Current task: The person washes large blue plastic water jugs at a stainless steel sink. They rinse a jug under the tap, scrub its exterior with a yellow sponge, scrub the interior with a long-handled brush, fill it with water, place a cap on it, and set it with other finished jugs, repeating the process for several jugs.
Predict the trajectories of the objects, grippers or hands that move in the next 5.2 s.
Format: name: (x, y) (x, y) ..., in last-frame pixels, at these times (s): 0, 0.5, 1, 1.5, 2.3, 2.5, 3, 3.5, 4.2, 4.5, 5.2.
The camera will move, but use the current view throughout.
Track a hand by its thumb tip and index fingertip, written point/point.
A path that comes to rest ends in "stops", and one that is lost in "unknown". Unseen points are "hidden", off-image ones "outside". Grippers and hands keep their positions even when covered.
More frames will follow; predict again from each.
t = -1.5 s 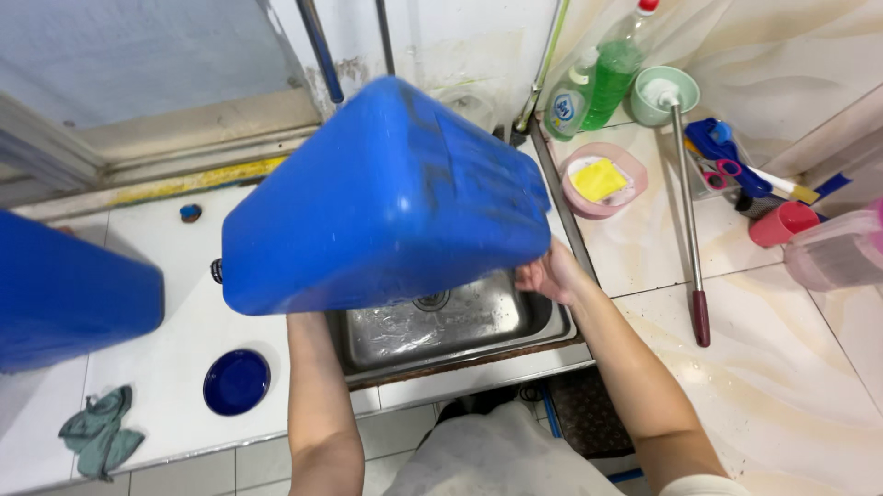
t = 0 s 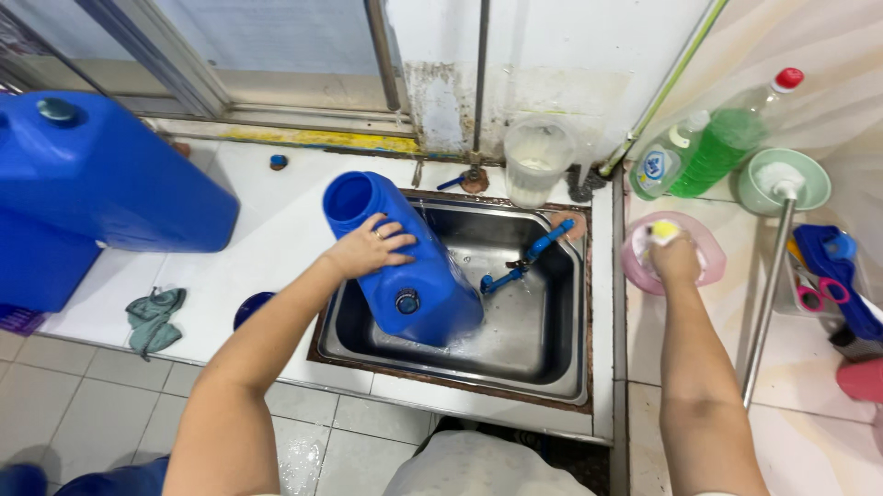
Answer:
large blue plastic jug with white label: (406, 265) (394, 267) (353, 270) (396, 312) (405, 324) (404, 328) (403, 324) (406, 320) (403, 327) (367, 282) (342, 261)
yellow sponge: (665, 233) (647, 249) (651, 251) (523, 280) (491, 291) (497, 297) (499, 323) (501, 297) (522, 313) (653, 239) hidden
left hand: (384, 259)/(413, 255) (357, 261)/(327, 250) (256, 299)/(251, 283) (315, 317)/(319, 300) (322, 309)/(321, 301) (322, 314)/(323, 303) (321, 307)/(323, 301) (321, 308)/(322, 303) (319, 312)/(323, 304) (263, 277)/(263, 260) (219, 261)/(207, 254)
right hand: (647, 239)/(676, 225) (631, 254)/(652, 228) (631, 238)/(666, 218) (517, 277)/(521, 249) (498, 293)/(493, 282) (500, 296)/(494, 288) (501, 319)/(495, 314) (504, 302)/(508, 282) (515, 305)/(527, 290) (649, 240)/(660, 227) (430, 204)/(424, 175)

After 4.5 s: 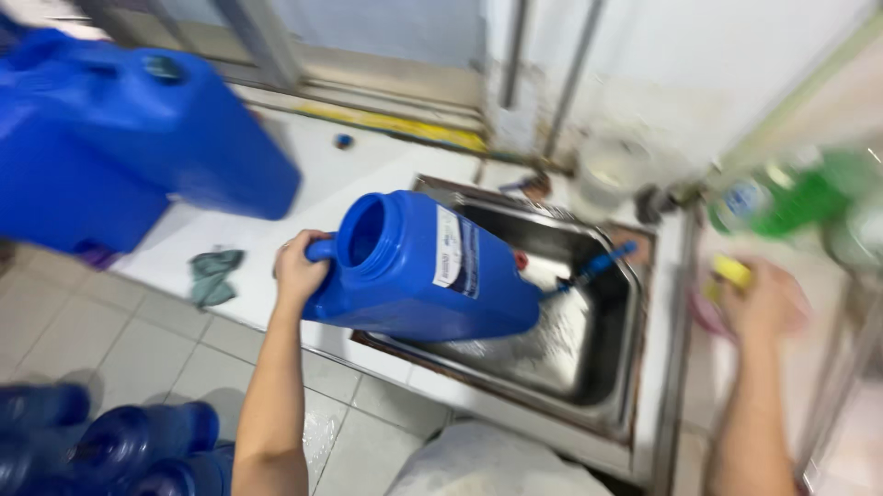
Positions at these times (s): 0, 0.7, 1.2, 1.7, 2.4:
large blue plastic jug with white label: (419, 273) (399, 249) (394, 254) (370, 279) (384, 278)
left hand: (322, 254)/(324, 237) (284, 233)/(275, 224) (279, 244)/(269, 234) (239, 279)/(242, 275) (265, 278)/(255, 262)
right hand: (722, 274)/(737, 262) (489, 203)/(487, 173) (478, 201)/(470, 203) (469, 203)/(458, 209) (481, 215)/(469, 210)

